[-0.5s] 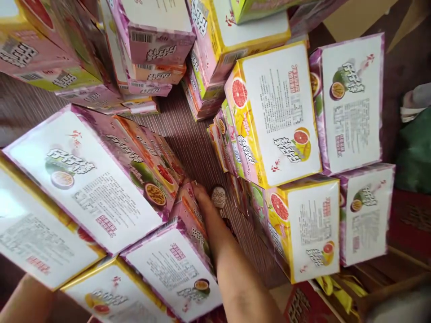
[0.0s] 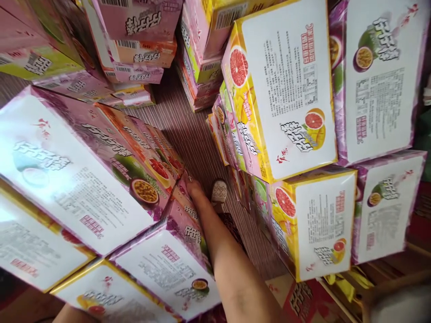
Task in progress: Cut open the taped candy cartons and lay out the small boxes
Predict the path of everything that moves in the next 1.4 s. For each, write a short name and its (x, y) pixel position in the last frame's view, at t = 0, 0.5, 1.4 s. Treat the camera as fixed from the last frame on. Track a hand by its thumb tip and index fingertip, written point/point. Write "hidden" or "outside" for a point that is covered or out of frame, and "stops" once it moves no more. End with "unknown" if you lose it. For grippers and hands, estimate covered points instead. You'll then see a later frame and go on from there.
small white box cutter: hidden (203, 183) (105, 141)
right hand: (185, 176)/(186, 176) (196, 181)/(192, 187) (107, 133)/(127, 163)

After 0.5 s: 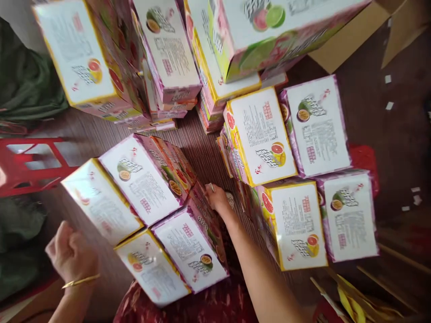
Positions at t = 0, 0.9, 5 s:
small white box cutter: (211, 188) (165, 158) hidden
left hand: (83, 226)/(70, 209) (143, 171)/(129, 150) (158, 165)/(144, 146)
right hand: (207, 185)/(204, 190) (167, 155)/(172, 169) (214, 185)/(213, 189)

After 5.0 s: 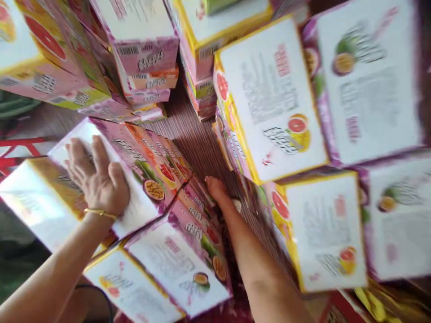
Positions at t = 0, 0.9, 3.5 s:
left hand: (119, 164)/(93, 137) (184, 246)/(165, 225) (201, 235)/(175, 216)
right hand: (210, 181)/(210, 186) (202, 233)/(204, 226) unknown

